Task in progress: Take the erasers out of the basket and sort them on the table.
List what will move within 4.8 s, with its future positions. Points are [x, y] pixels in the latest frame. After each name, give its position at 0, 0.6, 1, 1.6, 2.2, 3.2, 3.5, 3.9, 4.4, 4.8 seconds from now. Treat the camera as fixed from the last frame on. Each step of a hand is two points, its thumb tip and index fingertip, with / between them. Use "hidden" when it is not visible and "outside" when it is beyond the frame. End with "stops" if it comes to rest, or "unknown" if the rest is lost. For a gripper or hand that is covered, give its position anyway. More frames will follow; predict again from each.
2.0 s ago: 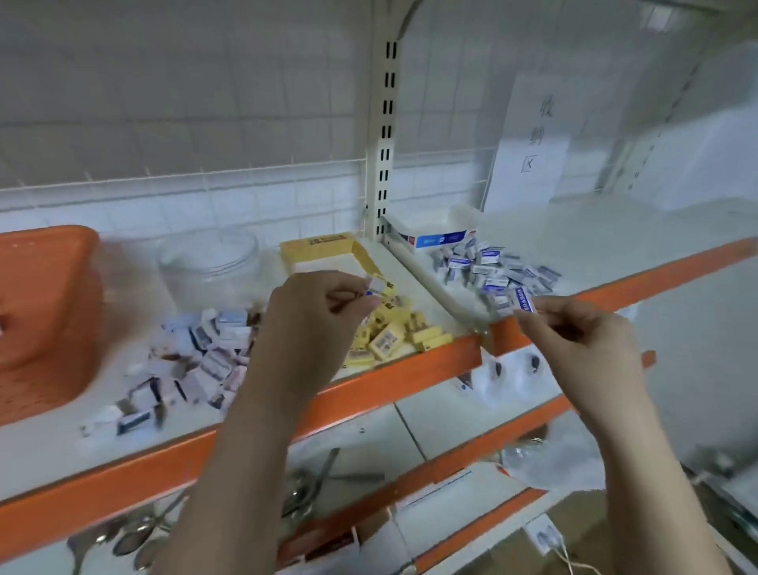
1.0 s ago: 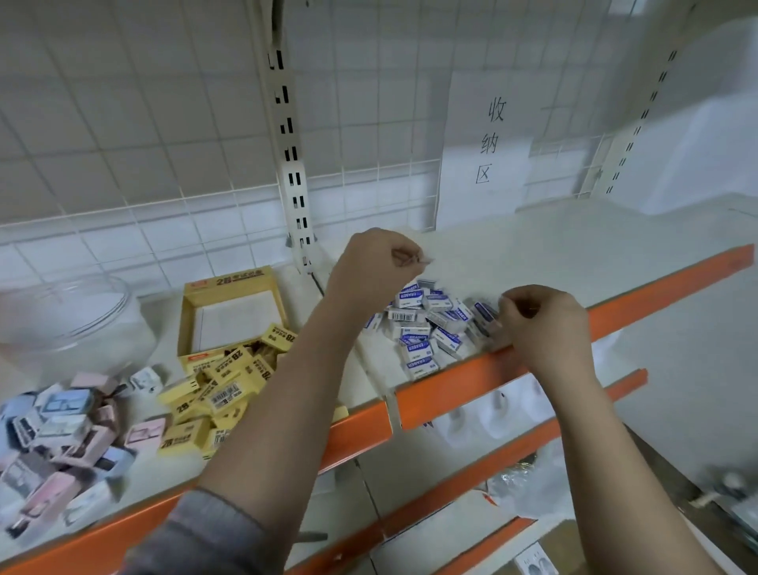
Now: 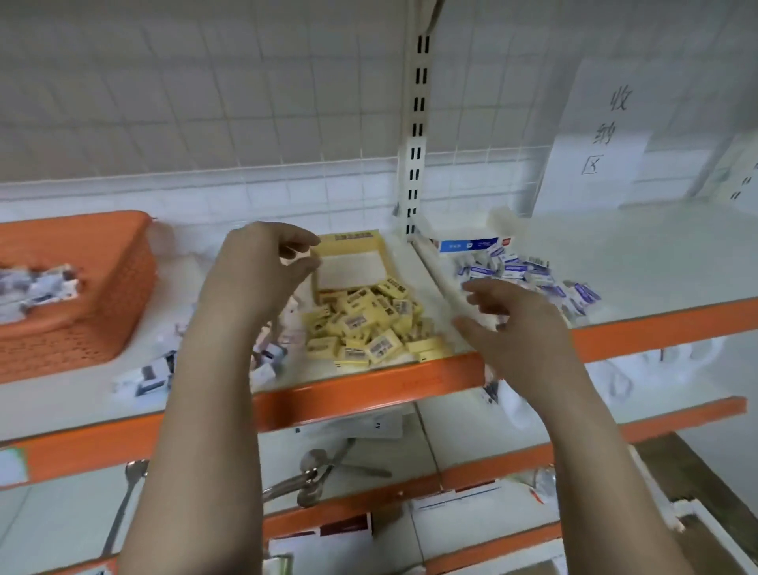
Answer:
white pencil sharpener: hidden [50, 290] [50, 290] [71, 279] [40, 259] [106, 255] [195, 275] [235, 323] [246, 305] [249, 307]
pale pink pencil sharpener: hidden hidden hidden hidden hidden outside outside [90, 318] [163, 299] [174, 305]
left hand: [316, 254]/[319, 236] outside outside outside [0, 325]/outside outside outside/[1, 253] [91, 322]/[99, 299] [156, 302]/[158, 297] [160, 306]/[179, 281]
right hand: [452, 315]/[457, 279] [62, 302]/[87, 270] [5, 292]/[22, 264] [71, 285]/[85, 268] [34, 271]/[56, 253] [93, 267]/[125, 252] [182, 284]/[209, 263] [231, 336]/[234, 315] [243, 323]/[250, 293] [259, 323]/[267, 292]

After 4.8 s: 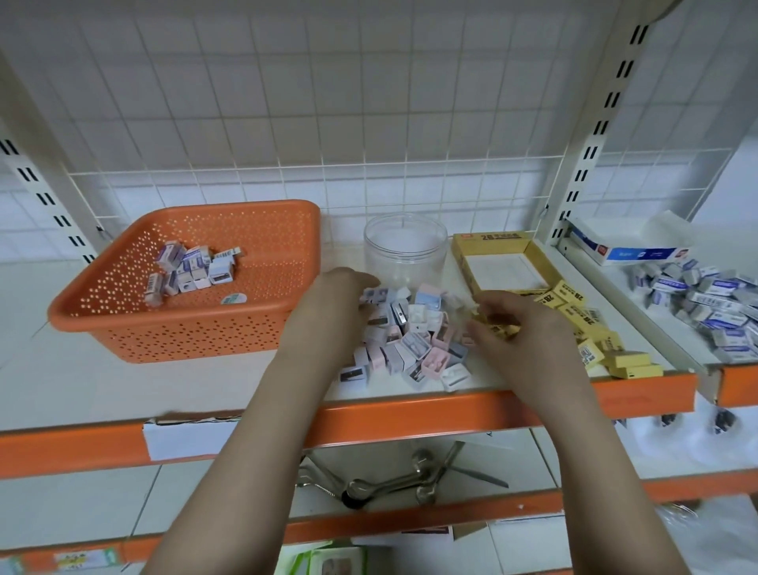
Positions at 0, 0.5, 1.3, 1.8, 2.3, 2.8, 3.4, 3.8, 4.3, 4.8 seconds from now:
light blue pencil sharpener: hidden hidden hidden [219, 230] [248, 244] [279, 237] [476, 296] [434, 349] [377, 389] hidden
blue-and-white eraser: hidden hidden hidden hidden hidden [205, 224] [332, 269] [372, 299] [332, 276] [510, 257]
left hand: [365, 296]/[376, 272] [189, 254]/[199, 230] [108, 264]/[129, 241] [181, 246]/[202, 236] [200, 248]/[217, 251] [194, 222]/[204, 210] [307, 267]/[311, 251] [355, 308]/[354, 285] [323, 280]/[325, 260] [505, 252]/[512, 238]
right hand: [468, 321]/[471, 290] [334, 269]/[338, 237] [223, 277]/[224, 261] [219, 243]/[228, 233] [245, 258]/[256, 246] [278, 247]/[288, 242] [478, 307]/[481, 299] [443, 350]/[437, 333] [386, 366]/[390, 380] [645, 326]/[649, 314]

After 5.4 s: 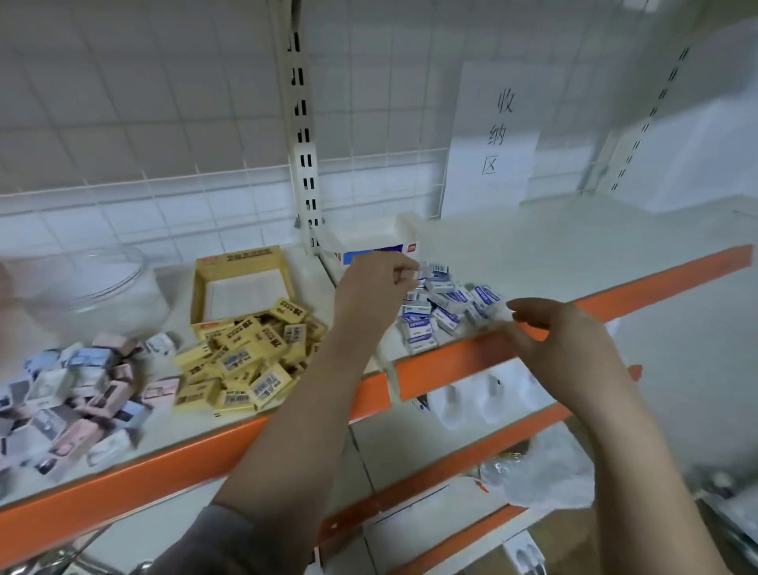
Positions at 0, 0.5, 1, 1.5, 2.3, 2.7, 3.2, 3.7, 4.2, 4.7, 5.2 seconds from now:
blue-and-white eraser: [279, 275] [374, 260] hidden hidden hidden hidden hidden hidden hidden hidden hidden
white pencil sharpener: outside outside outside outside outside outside outside outside outside [53, 352] [138, 416]
left hand: [413, 275]/[415, 261] [383, 255]/[378, 239] [6, 271]/[19, 250] outside outside outside outside outside outside outside outside
right hand: [499, 316]/[503, 300] [465, 303]/[467, 294] [178, 310]/[200, 278] outside outside outside outside outside outside [37, 353]/[57, 332] [136, 402]/[120, 393]

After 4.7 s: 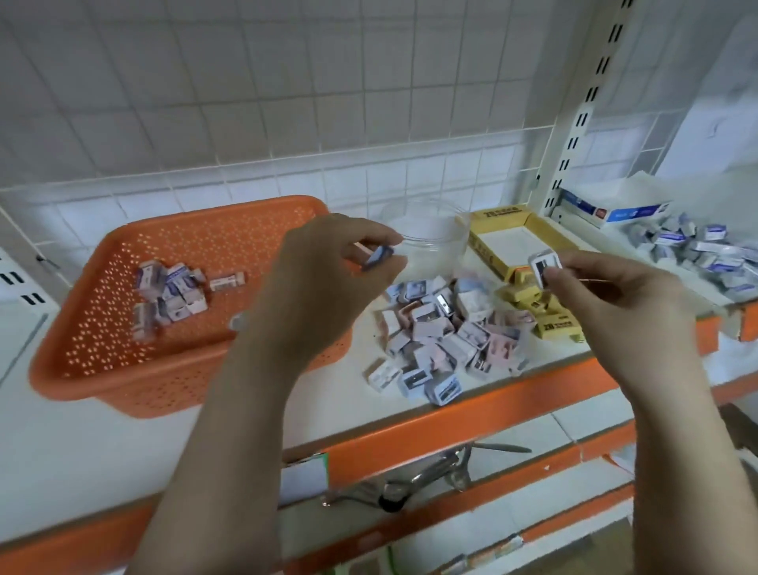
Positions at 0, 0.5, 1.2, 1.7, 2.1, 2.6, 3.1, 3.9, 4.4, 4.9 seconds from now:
white pencil sharpener: [545, 268] [536, 335] [555, 349] stops
light blue pencil sharpener: [378, 256] [417, 314] [421, 285] hidden hidden hidden hidden hidden hidden hidden
blue-and-white eraser: [226, 282] [226, 282] [226, 282] [226, 282] [226, 282] [233, 278] [282, 237] [352, 235] [519, 261] outside
blue-and-white eraser: hidden hidden hidden hidden hidden hidden hidden [160, 245] [303, 248] [639, 261]
left hand: [403, 258]/[405, 234] [445, 307]/[439, 287] [452, 275]/[443, 253] [271, 256]/[271, 239] [118, 291]/[132, 271] [79, 281]/[98, 266] [158, 293]/[164, 269] [161, 233]/[184, 192] [315, 249]/[328, 227] [655, 255]/[659, 235]
right hand: [548, 266]/[543, 252] [537, 322]/[516, 315] [554, 293]/[531, 286] [421, 262]/[397, 250] [211, 275]/[208, 264] [232, 273]/[231, 263] [280, 255]/[283, 244] [352, 249]/[352, 236] [511, 276]/[511, 264] outside

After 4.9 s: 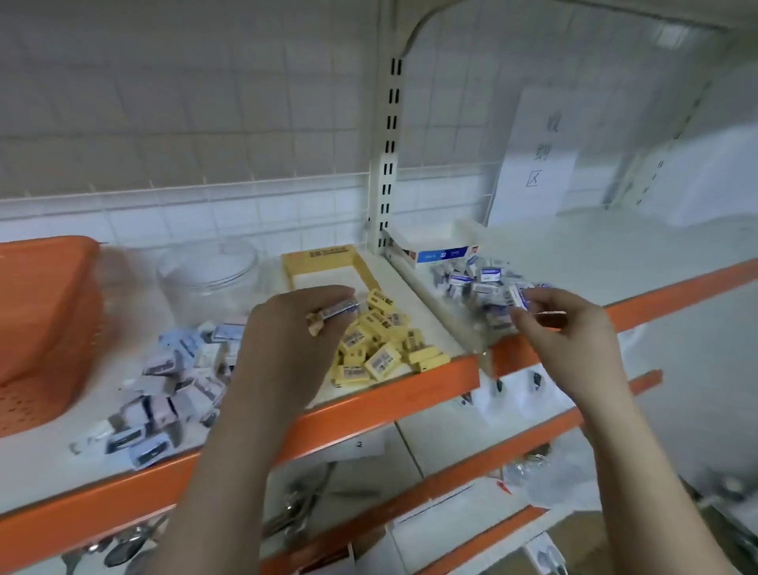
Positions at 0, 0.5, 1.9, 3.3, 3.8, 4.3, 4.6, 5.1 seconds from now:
blue-and-white eraser: [518, 298] [538, 282] hidden hidden hidden hidden hidden hidden
blue-and-white eraser: [338, 309] [445, 279] hidden hidden hidden hidden hidden hidden
blue-and-white eraser: hidden hidden hidden outside outside outside outside [93, 341]
left hand: [350, 304]/[358, 284] [451, 278]/[457, 268] [20, 295]/[38, 282] outside outside outside outside outside/[20, 295]
right hand: [513, 306]/[513, 298] [537, 278]/[544, 286] [246, 262]/[236, 254] outside outside outside outside [152, 340]/[162, 340]

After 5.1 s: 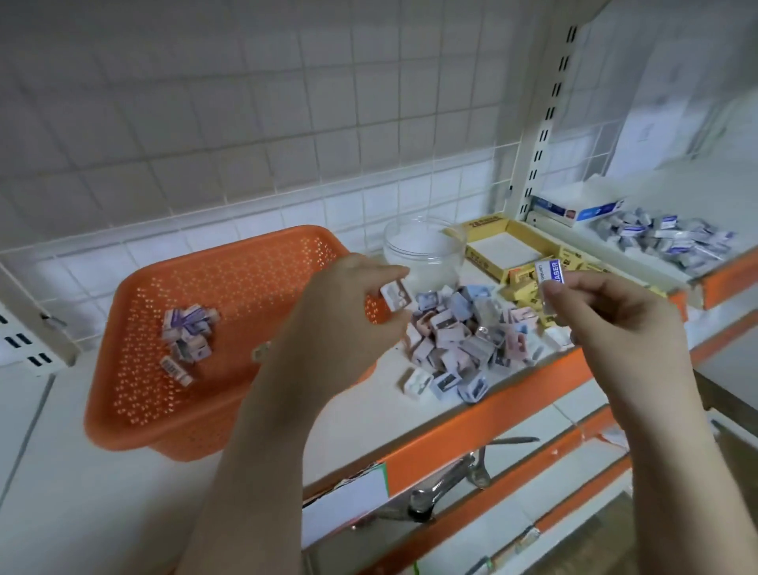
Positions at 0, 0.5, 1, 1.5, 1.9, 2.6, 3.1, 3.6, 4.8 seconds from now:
blue-and-white eraser: [550, 276] outside [738, 232] outside outside hidden hidden hidden hidden
white pencil sharpener: [396, 295] [639, 283] [673, 257] [575, 271] [493, 329] hidden hidden hidden hidden
blue-and-white eraser: hidden hidden hidden hidden hidden hidden hidden [193, 315] [387, 256]
left hand: [412, 307]/[414, 258] [650, 290]/[629, 253] [674, 270]/[654, 241] [573, 282]/[558, 247] [500, 325]/[483, 302] [412, 274]/[420, 248] [158, 338]/[173, 312] [115, 367]/[134, 334] [239, 285]/[234, 281]
right hand: [547, 279]/[544, 281] [748, 246]/[735, 249] [728, 240]/[718, 236] [707, 221]/[692, 217] [606, 243]/[588, 240] [495, 252]/[485, 247] [256, 277]/[244, 260] [192, 320]/[194, 309] [397, 260]/[396, 260]

